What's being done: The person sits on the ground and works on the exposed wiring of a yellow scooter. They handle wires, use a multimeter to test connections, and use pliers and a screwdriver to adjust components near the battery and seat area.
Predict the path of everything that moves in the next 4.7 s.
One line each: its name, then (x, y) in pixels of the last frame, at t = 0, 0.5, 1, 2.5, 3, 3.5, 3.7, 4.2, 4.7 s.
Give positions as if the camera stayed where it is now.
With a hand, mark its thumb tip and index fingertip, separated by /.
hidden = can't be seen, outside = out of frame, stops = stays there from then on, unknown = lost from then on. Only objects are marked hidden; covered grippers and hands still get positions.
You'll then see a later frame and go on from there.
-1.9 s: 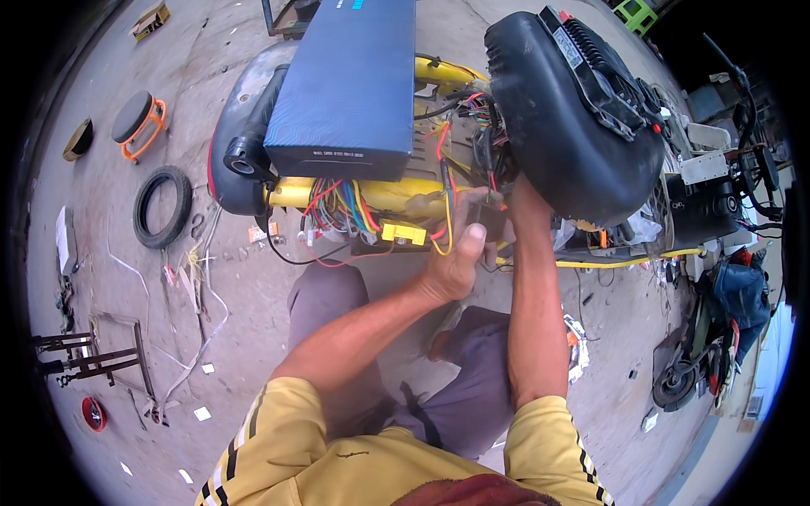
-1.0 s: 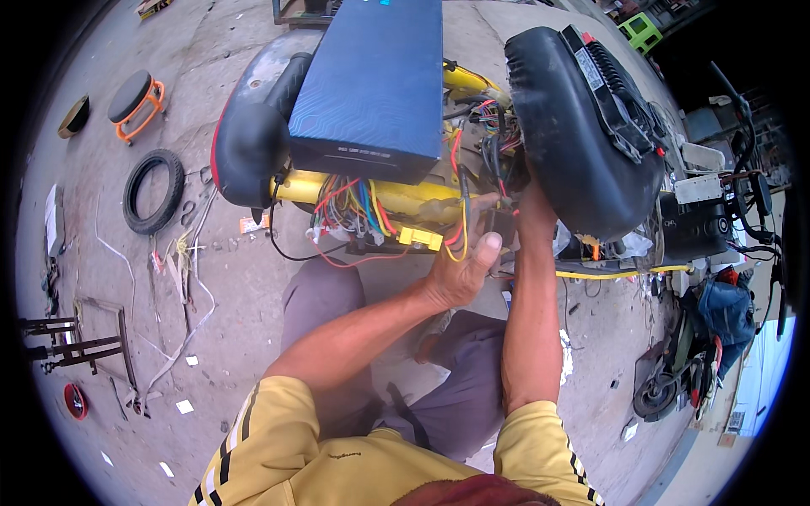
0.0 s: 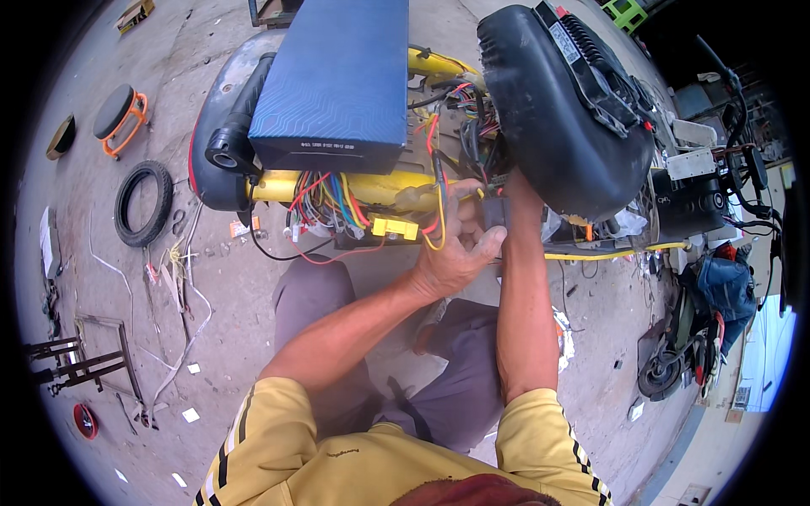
small black wired module: (494, 211) (484, 210) (476, 201) (486, 206) stops
left hand: (499, 235)/(472, 185) (482, 222)/(473, 184) (467, 207)/(474, 189) (484, 219)/(473, 178) (488, 223)/(472, 179) (498, 232)/(472, 181) (496, 229)/(473, 181) (484, 228)/(473, 183) (487, 229)/(475, 183)

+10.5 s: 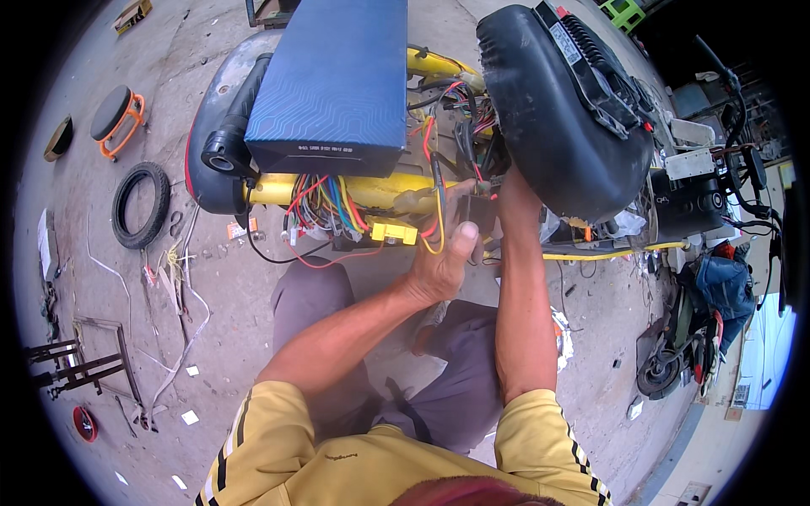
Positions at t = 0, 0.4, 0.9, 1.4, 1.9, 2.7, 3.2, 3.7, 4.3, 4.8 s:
small black wired module: (480, 213) (479, 213) (480, 213) (482, 212) (481, 212) (481, 212) (477, 213) (460, 211) stops
left hand: (471, 224)/(472, 187) (471, 224)/(473, 186) (472, 225)/(474, 186) (474, 226)/(472, 183) (476, 226)/(471, 183) (474, 225)/(472, 184) (468, 221)/(471, 185) (453, 217)/(456, 180) stops
right hand: (508, 146)/(510, 135) (510, 149)/(511, 135) (509, 147)/(508, 140) (510, 146)/(513, 135) (511, 145)/(512, 133) (512, 147)/(512, 135) (495, 155)/(495, 147) (476, 156)/(488, 139) stops

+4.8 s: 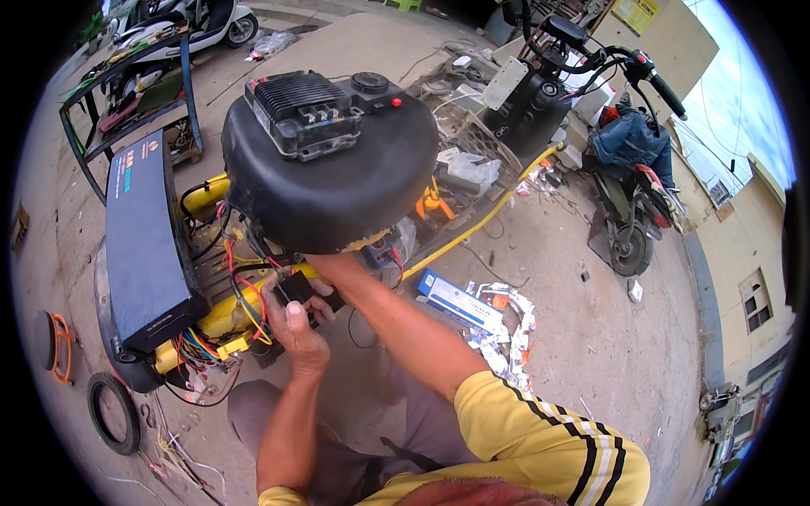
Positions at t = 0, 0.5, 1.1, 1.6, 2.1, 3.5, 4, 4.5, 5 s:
small black wired module: (294, 288) (293, 289) (293, 287) (297, 286) (305, 286) (310, 281) stops
left hand: (288, 301)/(282, 267) (288, 300)/(283, 266) (288, 300)/(282, 267) (289, 300)/(281, 265) (302, 298)/(292, 265) (308, 296)/(295, 262) stops
right hand: (289, 232)/(293, 213) (286, 230)/(291, 210) (286, 229)/(290, 210) (287, 231)/(290, 211) (306, 225)/(304, 212) (312, 214)/(308, 210) (312, 209)/(307, 204) stops

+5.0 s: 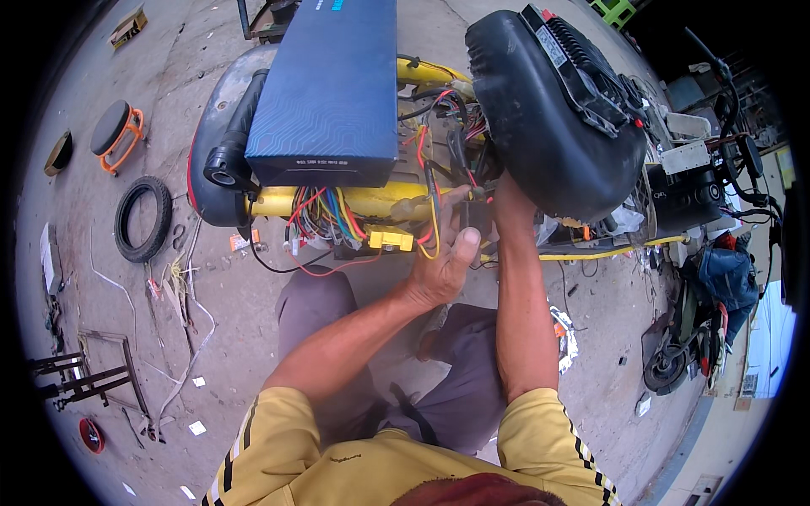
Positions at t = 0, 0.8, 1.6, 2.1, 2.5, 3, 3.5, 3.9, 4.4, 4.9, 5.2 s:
small black wired module: (477, 216) (476, 216) (475, 216) (487, 213) (488, 204) (482, 195) stops
left hand: (474, 232)/(464, 187) (469, 229)/(466, 190) (468, 228)/(467, 189) (488, 233)/(470, 188) (492, 226)/(469, 180) (485, 216)/(459, 174) (486, 210)/(457, 170) (482, 211)/(452, 169) (486, 219)/(456, 171) stops
right hand: (506, 151)/(499, 144) (505, 150)/(501, 141) (501, 154)/(501, 143) (511, 150)/(508, 141) (504, 146)/(513, 135) (494, 152)/(503, 140) (494, 169)/(490, 159) (498, 179)/(485, 169) stops

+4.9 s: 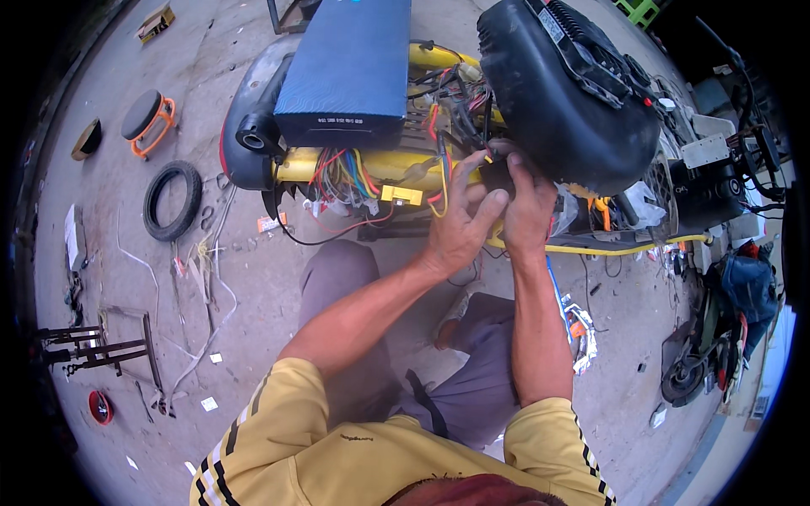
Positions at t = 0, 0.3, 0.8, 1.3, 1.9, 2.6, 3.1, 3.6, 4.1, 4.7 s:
small black wired module: (497, 176) (495, 173) (496, 175) (498, 175) (504, 175) (511, 181) (516, 183) (510, 177) (494, 168) (493, 167)
left hand: (501, 196)/(478, 154) (500, 196)/(478, 153) (495, 196)/(477, 155) (497, 198)/(482, 153) (497, 201)/(483, 158) (491, 200)/(482, 160) (489, 202)/(485, 167) (491, 207)/(478, 158) (470, 254)/(465, 218) (345, 262)/(348, 255)
right hand: (513, 158)/(502, 146) (508, 157)/(502, 144) (504, 162)/(502, 148) (511, 158)/(504, 148) (505, 162)/(510, 150) (495, 174)/(503, 154) (493, 179)/(503, 162) (491, 176)/(499, 151) (479, 171)/(501, 135) (497, 188)/(520, 153)

